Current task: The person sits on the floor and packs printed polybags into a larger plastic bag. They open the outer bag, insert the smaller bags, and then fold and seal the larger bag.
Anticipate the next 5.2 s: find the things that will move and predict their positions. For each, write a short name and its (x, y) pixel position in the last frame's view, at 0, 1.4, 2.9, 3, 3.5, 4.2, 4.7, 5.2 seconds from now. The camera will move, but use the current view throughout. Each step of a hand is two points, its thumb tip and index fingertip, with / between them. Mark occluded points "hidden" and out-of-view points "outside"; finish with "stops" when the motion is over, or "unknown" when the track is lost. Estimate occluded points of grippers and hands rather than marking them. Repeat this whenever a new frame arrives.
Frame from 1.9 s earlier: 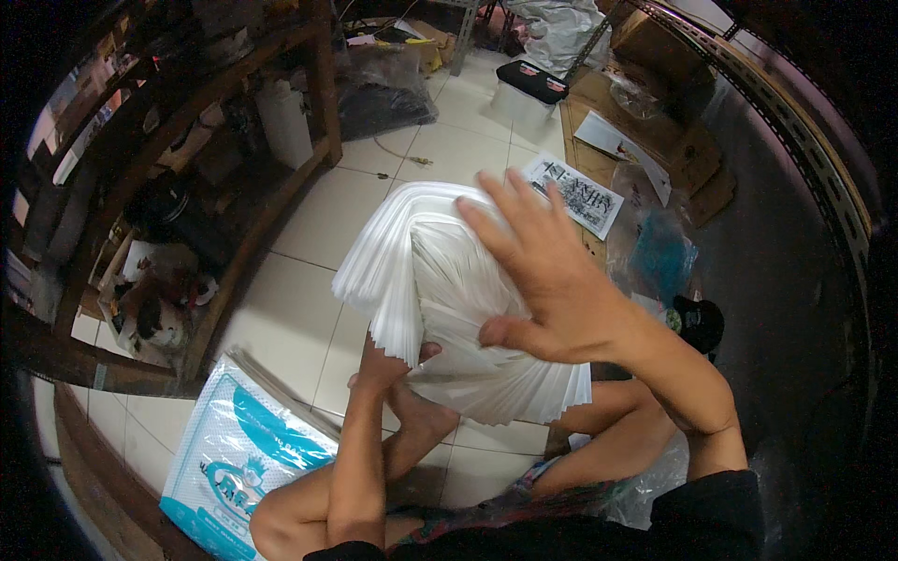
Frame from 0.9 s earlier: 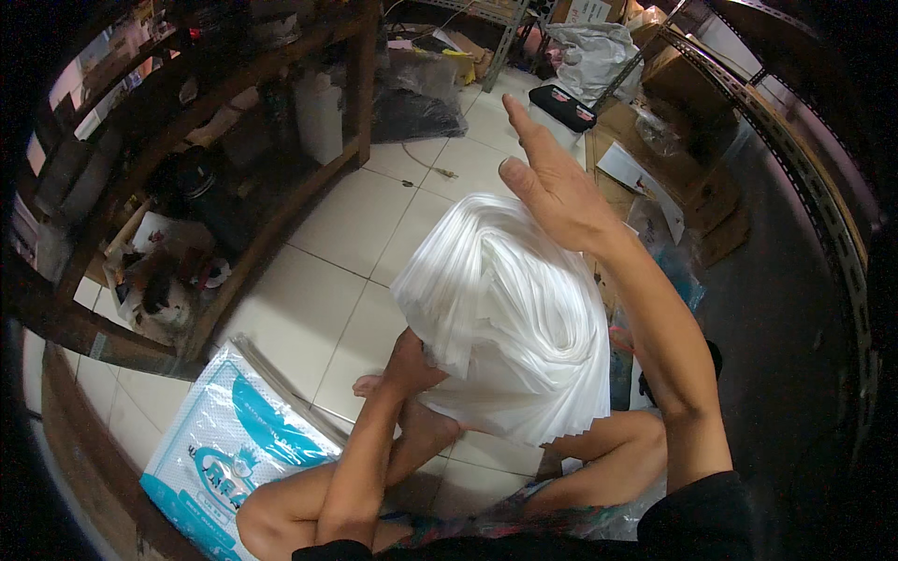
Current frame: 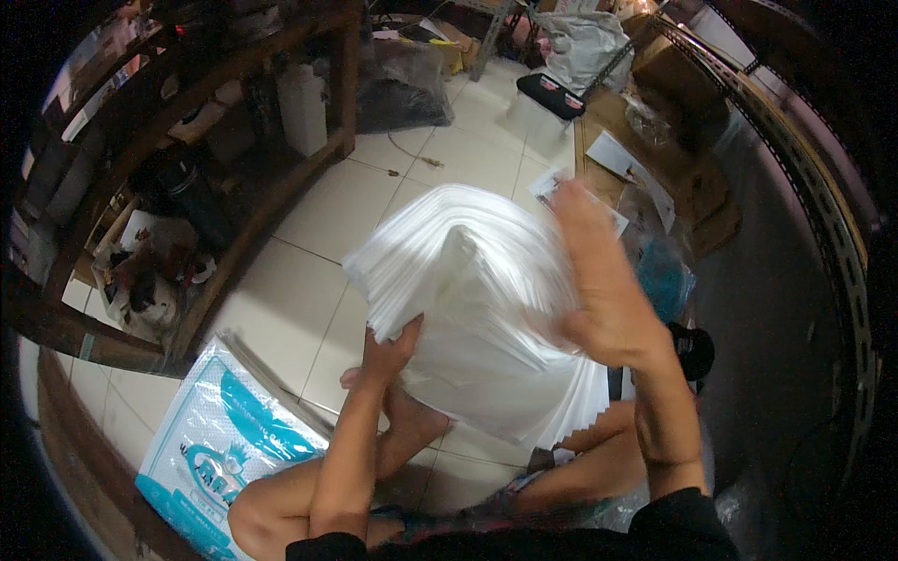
stack of white printed polybags: (481, 309) (469, 306) (481, 330) (481, 328) (488, 330) (465, 292) (464, 268) (458, 244)
left hand: (417, 320)/(407, 304) (411, 307)/(408, 298) (428, 317)/(414, 284) (428, 317)/(413, 283) (417, 323)/(413, 292) (418, 321)/(415, 295) (416, 311)/(408, 297) (435, 236)/(443, 241)
right hand: (536, 333)/(543, 208) (521, 336)/(537, 220) (387, 205)/(402, 118) (381, 192)/(397, 106) (585, 132)/(560, 86) (426, 404)/(436, 362) (439, 348)/(463, 316) (487, 253)/(494, 245)

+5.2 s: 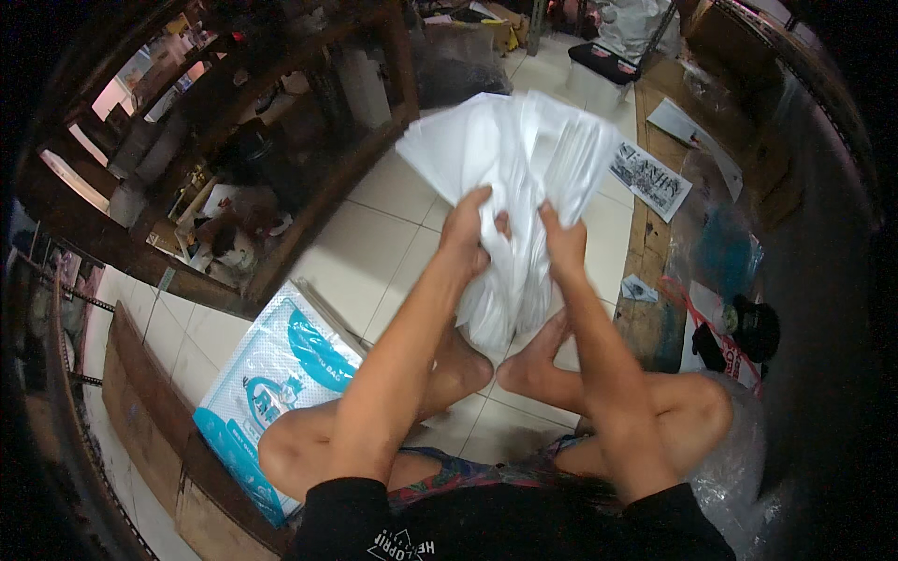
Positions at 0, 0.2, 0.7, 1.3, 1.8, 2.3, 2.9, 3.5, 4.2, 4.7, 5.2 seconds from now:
stack of white printed polybags: (512, 196) (504, 230) (455, 263) (458, 269) (463, 268) (464, 267) (461, 268) (474, 252) stops
left hand: (486, 185)/(496, 193) (465, 172)/(472, 182) (370, 244)/(370, 250) (369, 254)/(370, 261) (368, 252)/(368, 258) (368, 255)/(368, 261) (365, 258)/(362, 262) (374, 248)/(376, 252) (379, 256)/(383, 267) stops
right hand: (542, 206)/(552, 202) (539, 215)/(538, 216) (536, 222)/(553, 200) (507, 270)/(505, 257) (563, 269)/(568, 271) (554, 279)/(560, 269) (550, 271)/(553, 269) (568, 237)/(567, 231) (581, 295)/(561, 275) stops

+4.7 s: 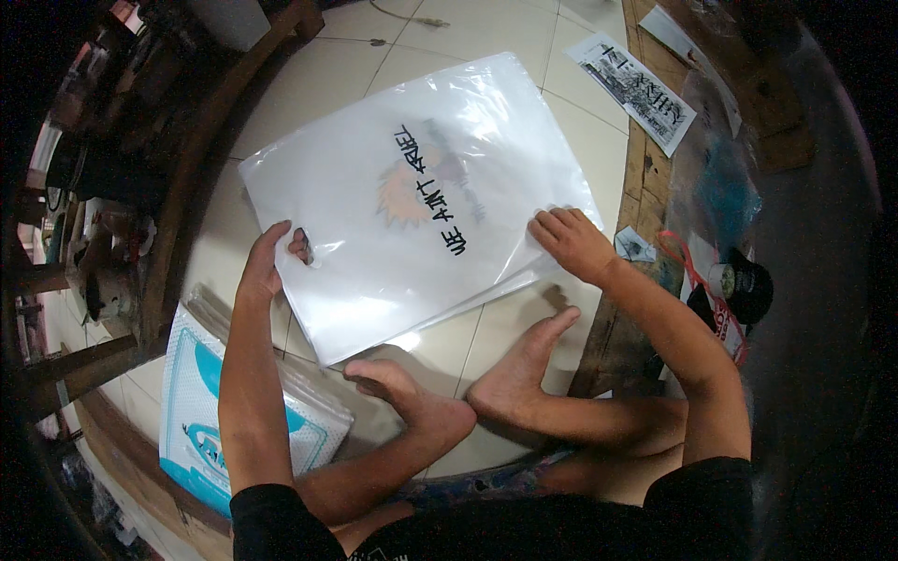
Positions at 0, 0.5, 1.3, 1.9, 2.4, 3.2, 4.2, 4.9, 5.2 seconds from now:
left hand: (286, 219)/(294, 234) (287, 224)/(294, 229) (291, 225)/(298, 229) (292, 224)/(298, 228) (291, 222)/(298, 230) (289, 215)/(297, 228) (288, 211)/(292, 217) (295, 220)/(296, 218) (291, 216)/(285, 204)
right hand: (553, 245)/(535, 223) (556, 244)/(532, 222) (578, 233)/(578, 206) (586, 227)/(583, 205) (588, 178)/(575, 187) (582, 217)/(577, 211) (555, 186)/(566, 179) (545, 190)/(553, 172) (541, 189)/(550, 174)

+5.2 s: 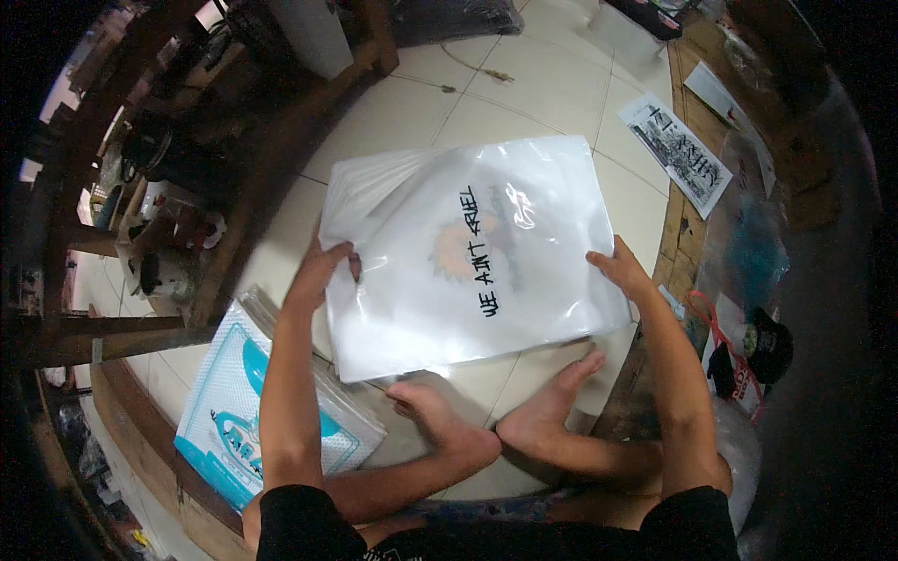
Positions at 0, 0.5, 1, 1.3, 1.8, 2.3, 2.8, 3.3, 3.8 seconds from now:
left hand: (355, 249)/(352, 237) (359, 246)/(354, 240) (352, 244)/(349, 238) (415, 229)/(368, 201) (564, 311)/(545, 264) (434, 313)/(410, 268) (430, 317)/(408, 274) (463, 265)/(445, 240) (530, 199)/(508, 165)
right hand: (586, 254)/(597, 240) (590, 260)/(615, 231) (565, 298)/(578, 252) (566, 296)/(578, 254) (568, 297)/(576, 256) (574, 292)/(583, 252) (535, 196)/(552, 154) (534, 196)/(544, 155) (534, 196)/(545, 155)

